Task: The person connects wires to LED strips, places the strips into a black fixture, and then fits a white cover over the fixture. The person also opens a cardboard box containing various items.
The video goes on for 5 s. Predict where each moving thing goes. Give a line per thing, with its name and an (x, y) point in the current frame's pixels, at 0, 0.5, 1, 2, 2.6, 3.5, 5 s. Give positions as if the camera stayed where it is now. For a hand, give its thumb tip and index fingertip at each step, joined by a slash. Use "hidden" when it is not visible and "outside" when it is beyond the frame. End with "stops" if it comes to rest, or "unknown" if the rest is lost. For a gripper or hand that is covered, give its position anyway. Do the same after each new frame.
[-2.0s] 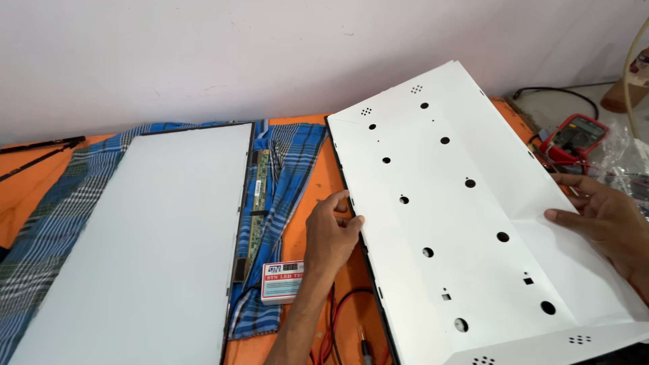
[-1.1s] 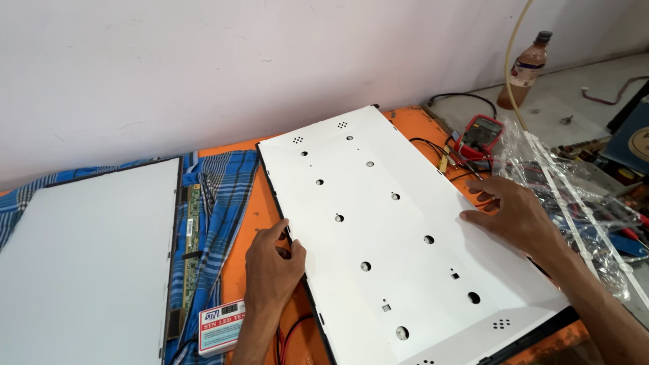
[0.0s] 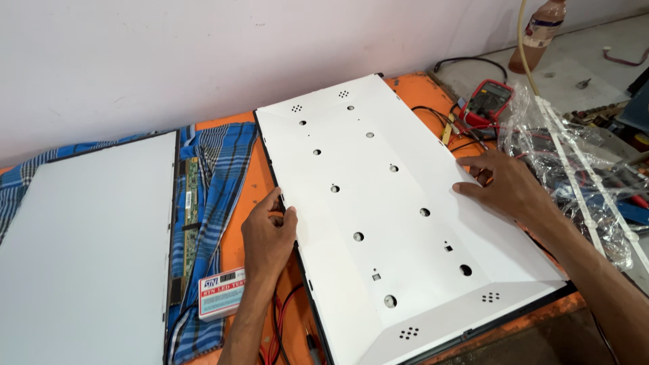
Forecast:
left hand: (294, 211)/(279, 192) (288, 208)/(275, 190) (285, 213)/(265, 198) (291, 219)/(265, 200) (295, 219)/(268, 198) (310, 223)/(271, 190) (312, 224)/(277, 192)
right hand: (457, 190)/(465, 165) (458, 193)/(464, 168) (452, 190)/(453, 169) (445, 199)/(453, 167) (449, 194)/(453, 165) (434, 228)/(421, 188) (340, 204)/(328, 192)

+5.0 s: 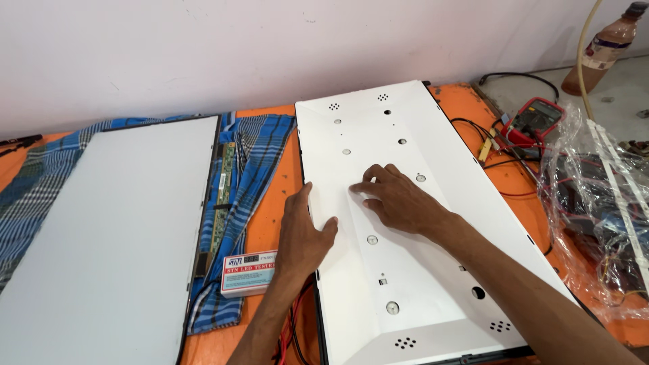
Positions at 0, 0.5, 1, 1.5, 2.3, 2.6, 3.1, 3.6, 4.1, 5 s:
left hand: (336, 221)/(306, 185) (337, 222)/(307, 186) (338, 224)/(308, 188) (338, 221)/(307, 184) (338, 222)/(308, 186) (337, 221)/(308, 185) (335, 217)/(308, 183) (329, 216)/(301, 175) (416, 234)/(418, 201) (413, 224)/(409, 180)
right hand: (367, 205)/(356, 191) (350, 178)/(344, 161) (331, 152)/(333, 129) (371, 257)/(352, 217) (403, 323)/(367, 275) (399, 325)/(368, 280) (391, 323)/(357, 269) (473, 234)/(468, 195) (461, 252)/(442, 224) (475, 237)/(435, 223)

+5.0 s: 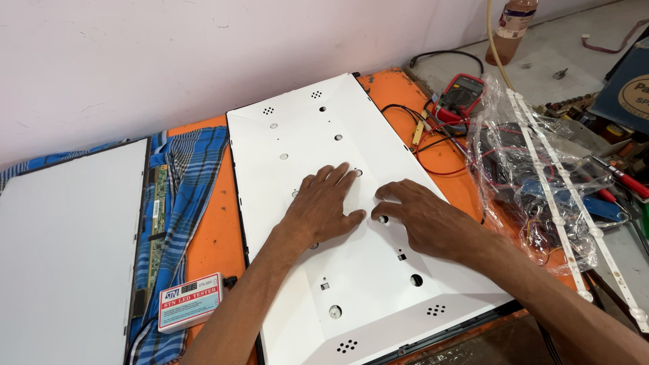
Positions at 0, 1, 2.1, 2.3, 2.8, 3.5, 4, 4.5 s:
left hand: (359, 218)/(350, 175) (359, 226)/(351, 173) (359, 225)/(352, 172) (359, 223)/(352, 172) (359, 224)/(351, 172) (364, 225)/(359, 138) (358, 224)/(354, 195) (343, 162)/(345, 199)
right hand: (415, 222)/(377, 215) (412, 219)/(381, 216) (420, 285)/(406, 268) (418, 277)/(408, 268) (427, 227)/(438, 185) (424, 217)/(409, 170) (435, 223)/(408, 184) (405, 230)/(378, 177)

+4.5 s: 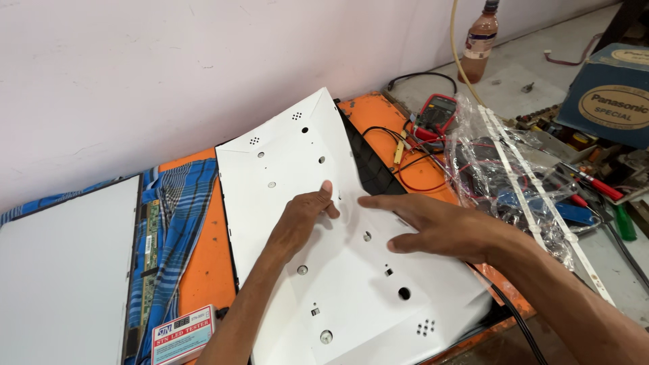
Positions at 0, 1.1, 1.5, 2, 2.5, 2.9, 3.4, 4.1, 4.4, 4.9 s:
white perforated reflector cover sheet: (324, 228) (309, 228) (307, 227) (308, 228) (309, 228) (306, 226) (307, 224) (325, 230) stops
left hand: (327, 187)/(333, 222) (297, 202)/(302, 207) (292, 203)/(296, 205) (292, 202)/(299, 205) (296, 200)/(304, 206) (289, 199)/(297, 204) (292, 199)/(302, 210) (339, 228)/(336, 208) (356, 240)/(345, 208) (360, 248)/(350, 219)
right hand: (389, 249)/(360, 199) (367, 245)/(366, 233) (366, 243)/(366, 238) (366, 241)/(370, 237) (369, 240)/(373, 238) (370, 242)/(372, 238) (370, 243)/(371, 239) (390, 239)/(385, 222) (398, 221)/(387, 202) (398, 231)/(406, 185)

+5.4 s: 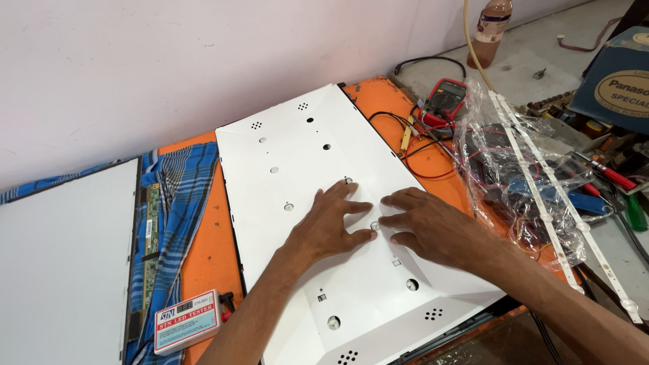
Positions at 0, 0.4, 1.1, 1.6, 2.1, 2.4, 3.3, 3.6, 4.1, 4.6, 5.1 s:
left hand: (374, 241)/(369, 211) (375, 242)/(375, 218) (377, 244)/(377, 229) (374, 241)/(381, 232) (373, 243)/(380, 234) (373, 242)/(380, 232) (352, 274)/(361, 208) (333, 301)/(357, 217) (294, 255)/(304, 185) (291, 262)/(299, 211) (313, 287)/(311, 211)
right hand: (394, 243)/(379, 223) (399, 272)/(398, 261) (425, 290)/(403, 290) (417, 292)/(409, 289) (419, 293)/(411, 296) (419, 295)/(419, 296) (408, 279)/(373, 230) (376, 315)/(357, 303) (341, 332)/(336, 317) (340, 328)/(332, 316) (340, 322)/(330, 302)

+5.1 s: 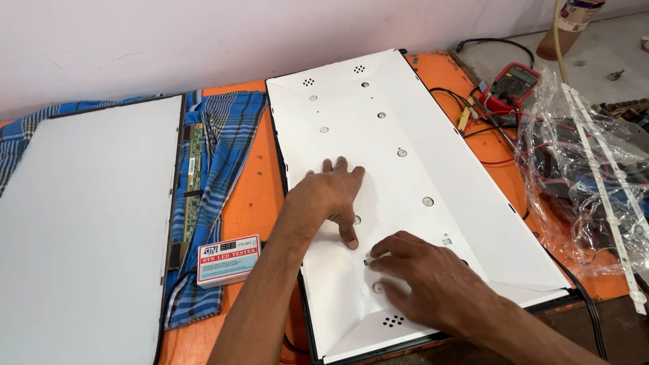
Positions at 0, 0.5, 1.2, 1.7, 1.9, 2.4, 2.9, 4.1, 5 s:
left hand: (349, 251)/(354, 177) (344, 238)/(353, 176) (362, 237)/(362, 172) (366, 237)/(362, 170) (368, 237)/(363, 170) stops
right hand: (381, 287)/(371, 267) (381, 281)/(364, 235) (417, 183)/(400, 156) (408, 133)/(393, 120) (408, 135)/(392, 122) (413, 124)/(387, 120) (402, 129)/(380, 115) (365, 104)/(361, 89) (391, 99)/(365, 87)

